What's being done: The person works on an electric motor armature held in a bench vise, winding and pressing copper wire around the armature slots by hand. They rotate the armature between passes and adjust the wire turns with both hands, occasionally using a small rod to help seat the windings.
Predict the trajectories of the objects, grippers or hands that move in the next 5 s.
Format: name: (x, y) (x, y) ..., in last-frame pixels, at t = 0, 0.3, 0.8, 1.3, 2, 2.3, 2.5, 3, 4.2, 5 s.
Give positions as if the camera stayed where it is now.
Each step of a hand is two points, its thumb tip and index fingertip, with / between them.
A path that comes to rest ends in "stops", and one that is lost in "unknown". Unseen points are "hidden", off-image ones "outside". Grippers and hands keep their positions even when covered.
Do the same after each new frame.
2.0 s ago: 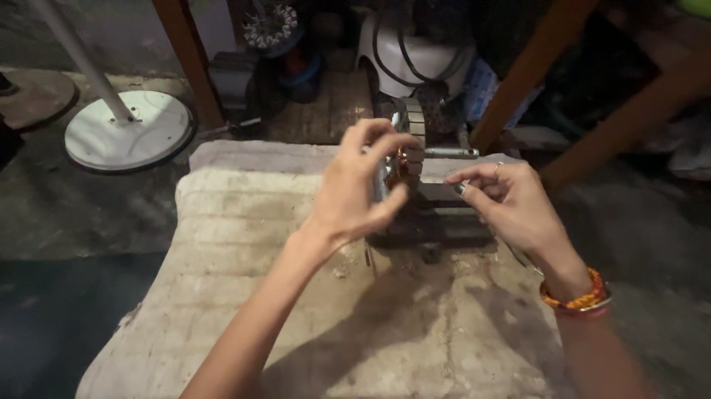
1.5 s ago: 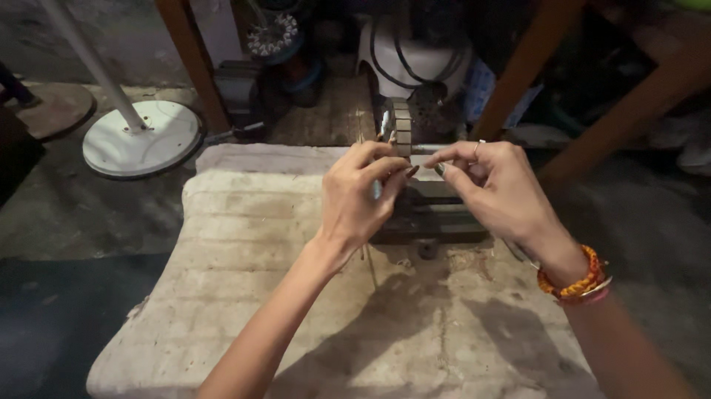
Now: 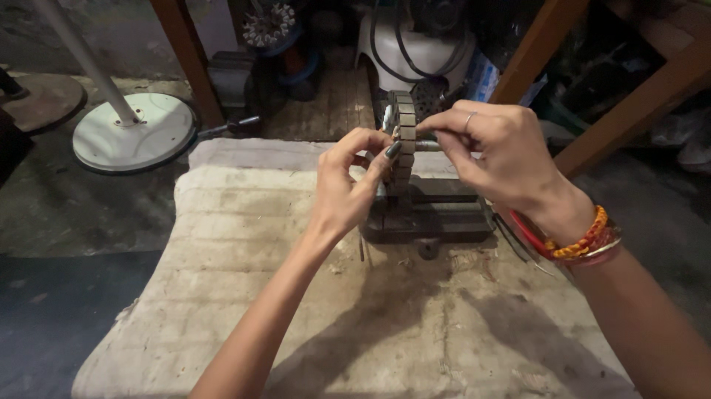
thin copper winding wire: (407, 135) (404, 140) (414, 147) (413, 143) (426, 129) (422, 161) (422, 164) (409, 141) (417, 144) (400, 147)
left hand: (392, 151)/(389, 146) (389, 162)/(390, 154) (392, 159)/(390, 152) (384, 150)/(385, 153) (389, 135)/(391, 138) (374, 156)/(379, 123) (409, 187)/(420, 147) (395, 157)/(397, 146) (383, 147)/(389, 131) (402, 151)/(395, 126)
right hand: (440, 132)/(423, 126) (432, 134)/(418, 126) (432, 155)/(424, 149) (433, 148)/(423, 141) (459, 138)/(440, 127) (453, 169)/(433, 159) (447, 174)/(432, 160) (434, 140)/(424, 129) (448, 155)/(429, 142) (422, 151)/(409, 147)

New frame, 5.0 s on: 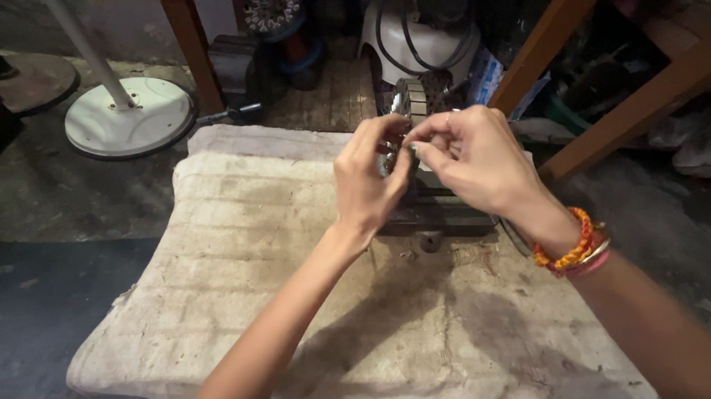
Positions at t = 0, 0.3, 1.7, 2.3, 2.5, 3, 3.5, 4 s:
thin copper winding wire: (405, 139) (418, 105) (399, 142) (427, 114) (427, 122) (422, 146) (406, 115) (431, 133)
left hand: (407, 143)/(401, 116) (387, 130)/(384, 116) (403, 148)/(398, 109) (389, 124)/(391, 109) (393, 122)/(396, 107) (409, 162)/(402, 116) (392, 130)/(390, 119) (387, 128)/(395, 113)
right hand: (428, 143)/(414, 139) (438, 105)/(428, 98) (417, 148)/(409, 139) (450, 122)/(438, 114) (450, 127)/(435, 121) (436, 149)/(423, 143) (418, 114)/(413, 107) (453, 135)/(437, 130)

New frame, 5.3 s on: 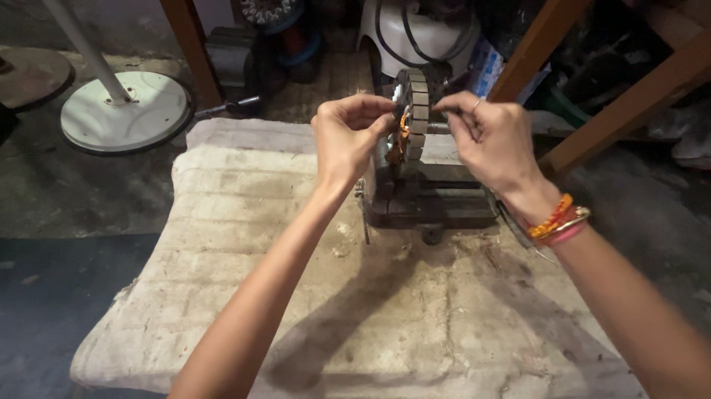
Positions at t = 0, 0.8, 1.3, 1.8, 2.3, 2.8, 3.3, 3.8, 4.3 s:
thin copper winding wire: (431, 107) (416, 138) (410, 103) (431, 122) (423, 139) (416, 141) (410, 142) (401, 133) (421, 101)
left hand: (388, 115)/(392, 104) (418, 148)/(404, 100) (391, 121)/(389, 107) (388, 118)/(393, 107) (401, 156)/(398, 111) (415, 150)/(400, 103) (412, 140)/(403, 103) (396, 125)/(396, 98) (396, 115)/(398, 101)
right hand: (452, 118)/(440, 111) (437, 142)/(427, 136) (432, 99)/(423, 90) (456, 128)/(438, 120) (445, 151)/(427, 142) (438, 151)/(419, 140) (432, 152)/(413, 142) (431, 143)/(410, 133) (452, 102)/(431, 93)

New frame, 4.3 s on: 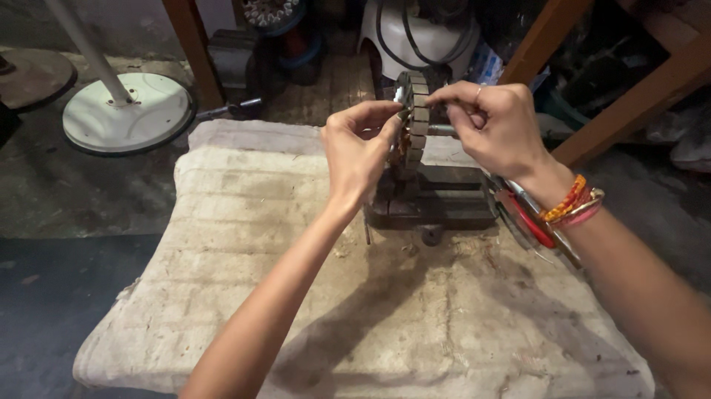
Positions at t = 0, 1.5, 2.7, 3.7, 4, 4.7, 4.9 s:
thin copper winding wire: (422, 103) (395, 121) (419, 142) (430, 152) (431, 150) (412, 109) (424, 110)
left hand: (397, 117)/(399, 103) (388, 123)/(385, 105) (418, 151)/(403, 107) (389, 126)/(395, 111) (405, 152)/(400, 109) (399, 123)/(399, 105) (400, 123)/(401, 108)
right hand: (452, 105)/(432, 96) (418, 128)/(401, 121) (439, 153)/(422, 141) (459, 157)/(441, 154) (457, 163)/(437, 154) (435, 106)/(419, 100) (452, 114)/(435, 106)

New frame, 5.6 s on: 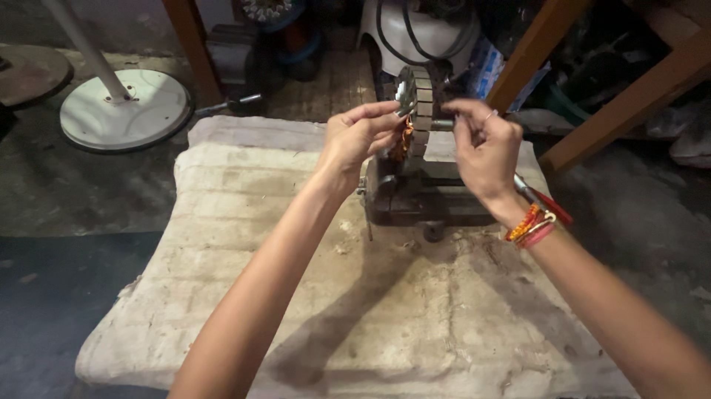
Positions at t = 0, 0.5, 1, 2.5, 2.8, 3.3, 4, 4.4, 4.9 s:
thin copper winding wire: (437, 107) (428, 135) (392, 124) (433, 121) (434, 104) (433, 143) (401, 117) (438, 106) (429, 153)
left hand: (395, 118)/(398, 106) (387, 141)/(394, 113) (399, 130)/(393, 97) (390, 124)/(396, 109) (392, 117)/(395, 103) (387, 145)/(398, 111) (386, 117)/(386, 105) (387, 118)/(392, 105) (401, 156)/(405, 111)
right hand: (458, 113)/(445, 101) (450, 147)/(435, 136) (409, 127)/(398, 122) (447, 130)/(438, 120) (461, 111)/(444, 105) (459, 148)/(443, 141) (422, 119)/(409, 114) (471, 106)/(450, 106) (456, 155)/(439, 150)

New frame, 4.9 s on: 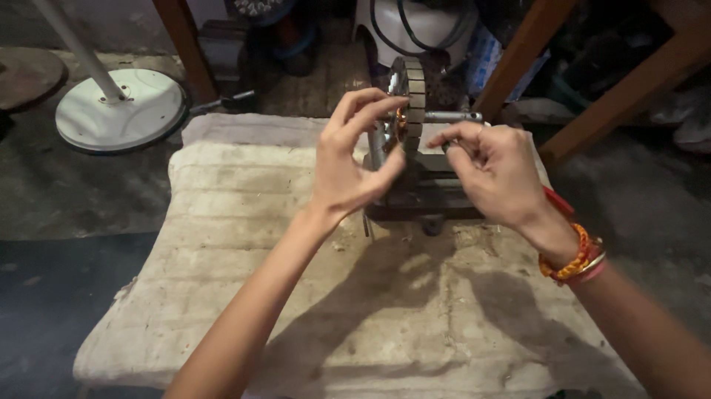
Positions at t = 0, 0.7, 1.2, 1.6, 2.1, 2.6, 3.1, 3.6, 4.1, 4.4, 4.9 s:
thin copper winding wire: (425, 145) (397, 112) (421, 88) (427, 125) (424, 129) (395, 128) (417, 97) (424, 103) (433, 93) (431, 137) (427, 128)
left hand: (397, 149)/(399, 103) (397, 119)/(396, 102) (390, 109)/(393, 97) (383, 118)/(386, 101) (415, 142)/(403, 103) (400, 129)/(398, 98) (396, 120)/(394, 116) (392, 124)/(390, 123) (383, 106)/(380, 105) (385, 116)/(387, 102) (422, 139)/(408, 100)
right hand: (453, 147)/(436, 143) (418, 111)/(403, 105) (452, 87)/(429, 85) (452, 137)/(434, 124) (456, 138)/(430, 127) (420, 139)/(398, 129) (452, 100)/(432, 90) (460, 108)/(440, 97) (473, 96)/(444, 94) (462, 145)/(439, 137) (456, 138)/(432, 130)

